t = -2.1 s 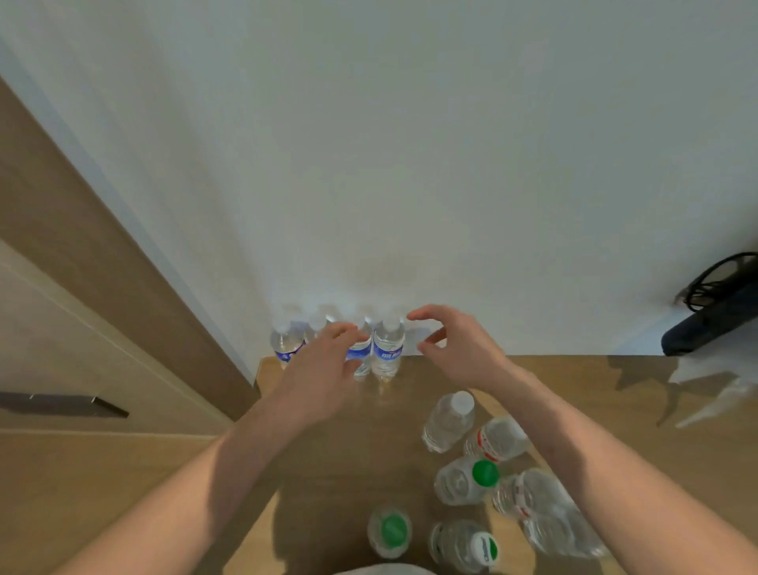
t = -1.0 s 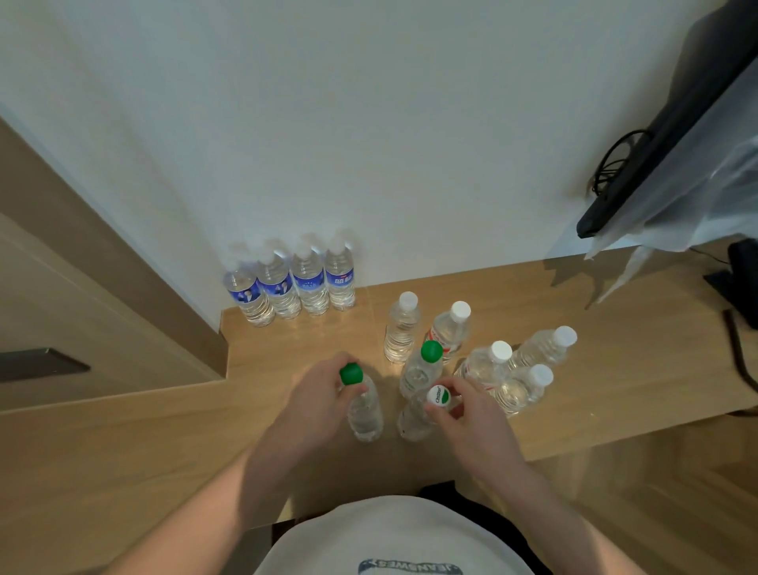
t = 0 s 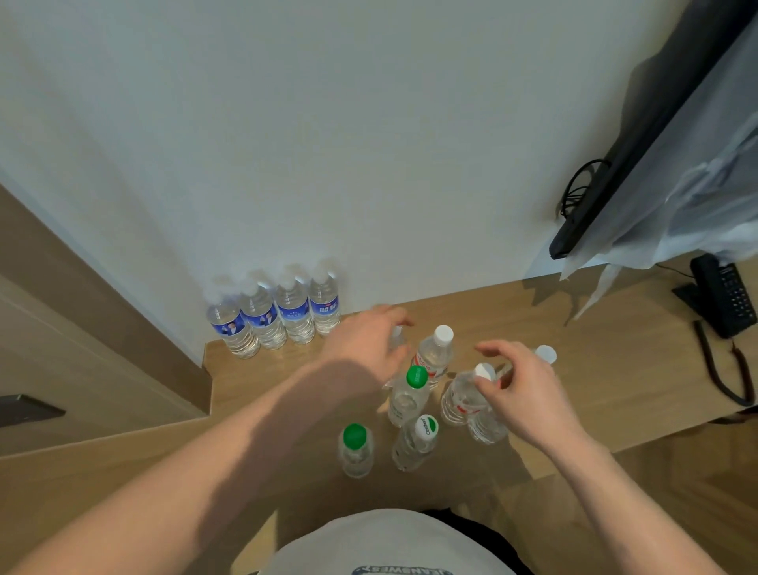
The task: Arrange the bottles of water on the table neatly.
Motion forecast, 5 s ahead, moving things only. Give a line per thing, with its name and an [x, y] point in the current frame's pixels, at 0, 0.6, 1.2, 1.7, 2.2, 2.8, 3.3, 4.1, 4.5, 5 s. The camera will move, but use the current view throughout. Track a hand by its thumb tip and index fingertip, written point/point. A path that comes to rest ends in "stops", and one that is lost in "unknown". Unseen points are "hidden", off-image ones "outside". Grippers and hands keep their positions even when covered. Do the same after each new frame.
red-label water bottle: [434, 356] [430, 353] [361, 298] [358, 301] [355, 293] stops
red-label water bottle: [464, 396] [464, 387] [421, 293] [383, 295] stops
unlabeled white-cap bottle: [397, 340] [397, 340] [397, 340] [397, 340] [397, 340] [397, 340] [391, 348] [270, 368] [240, 364] [236, 359]
unlabeled white-cap bottle: [541, 358] [541, 358] [541, 358] [541, 358] [541, 358] [541, 358] [530, 365] [352, 332] [273, 348] [246, 348]
left hand: [408, 340]/[413, 318] [427, 318]/[427, 314] [367, 255]/[352, 250] [358, 263]/[345, 259] [382, 307]/[369, 293] [401, 345]/[383, 318] [402, 328]/[390, 305] [265, 341]/[259, 337] [222, 347]/[220, 339] [210, 341]/[214, 327]
right hand: [473, 373]/[473, 344] [478, 369]/[474, 359] [418, 274]/[417, 268] [384, 270]/[381, 257] [467, 280]/[458, 263] [545, 371]/[536, 341] [528, 353]/[524, 342] [353, 309]/[344, 301] [278, 328]/[270, 318] [247, 334]/[245, 320]

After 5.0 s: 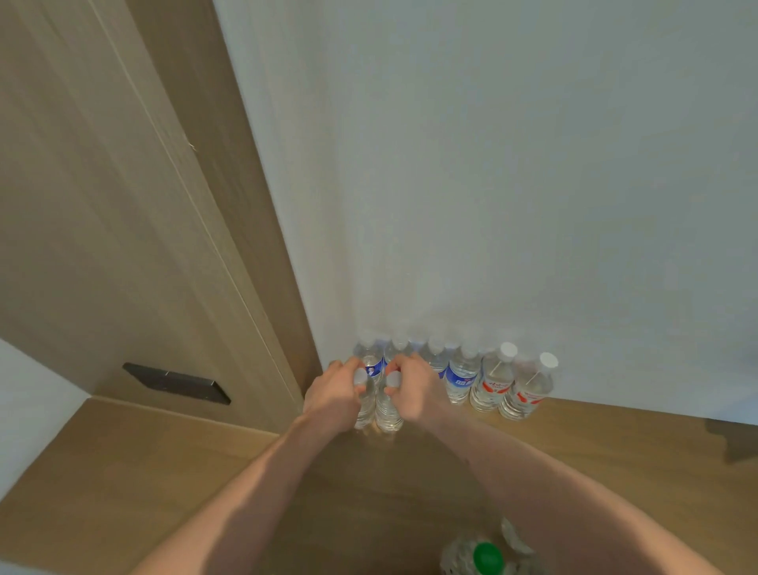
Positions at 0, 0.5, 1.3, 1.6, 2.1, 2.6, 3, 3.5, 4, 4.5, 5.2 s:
unlabeled white-cap bottle: [364, 401] [363, 401] [353, 389] stops
green-cap bottle: [473, 558] [473, 558] [473, 558] [473, 558] [474, 561] [445, 464] [425, 415] stops
green-cap bottle: [515, 537] [515, 537] [515, 537] [515, 537] [533, 514] [531, 494] [495, 433] [452, 409] stops
left hand: [357, 384]/[362, 370] [360, 387]/[357, 354] [522, 538]/[521, 497] [539, 551]/[534, 505] [516, 560]/[486, 538] [471, 442]/[452, 431] [442, 390]/[429, 379] [434, 385]/[424, 372] [419, 399]/[429, 367] [406, 426]/[429, 376] [429, 392]/[432, 369]
right hand: [391, 388]/[391, 373] [392, 390]/[390, 355] [675, 572]/[652, 523] outside/[656, 538] [570, 539]/[554, 494] [552, 479]/[555, 459] [507, 414]/[512, 401] [456, 389]/[462, 373] [454, 392]/[458, 381] [456, 395]/[462, 377] [460, 400]/[468, 367]

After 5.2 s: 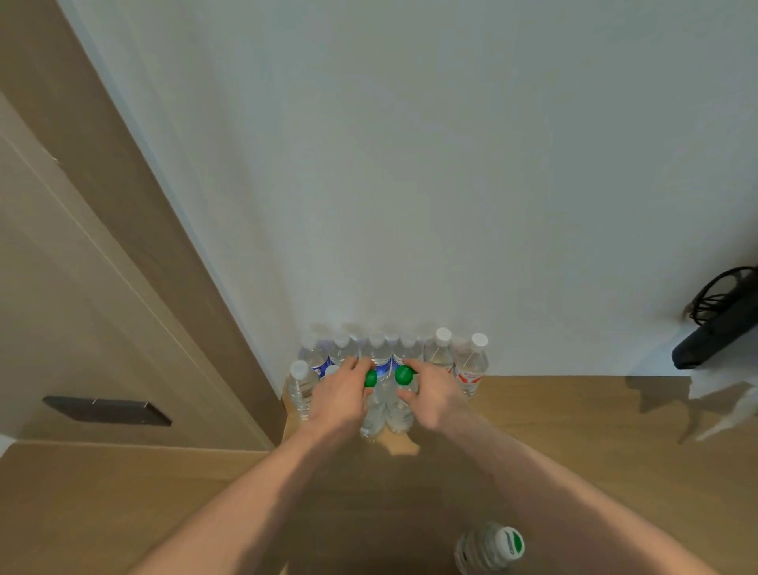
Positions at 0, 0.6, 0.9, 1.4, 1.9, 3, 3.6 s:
unlabeled white-cap bottle: [571, 547] [571, 547] [574, 539] [555, 518] [501, 430] [460, 401] [460, 399]
bottle with white-and-green cap: [488, 549] [488, 549] [489, 551] [480, 517] [445, 425] [439, 407] [440, 403]
left hand: [369, 382]/[371, 361] [491, 519]/[485, 479] [524, 566]/[527, 515] [500, 487]/[484, 472] [463, 403]/[454, 381] [445, 388]/[443, 362] [440, 385]/[441, 351]
right hand: [400, 387]/[406, 355] [606, 505]/[591, 463] [618, 547]/[605, 512] [584, 511]/[583, 493] [531, 418]/[531, 402] [475, 383]/[475, 363] [484, 359]/[488, 344]

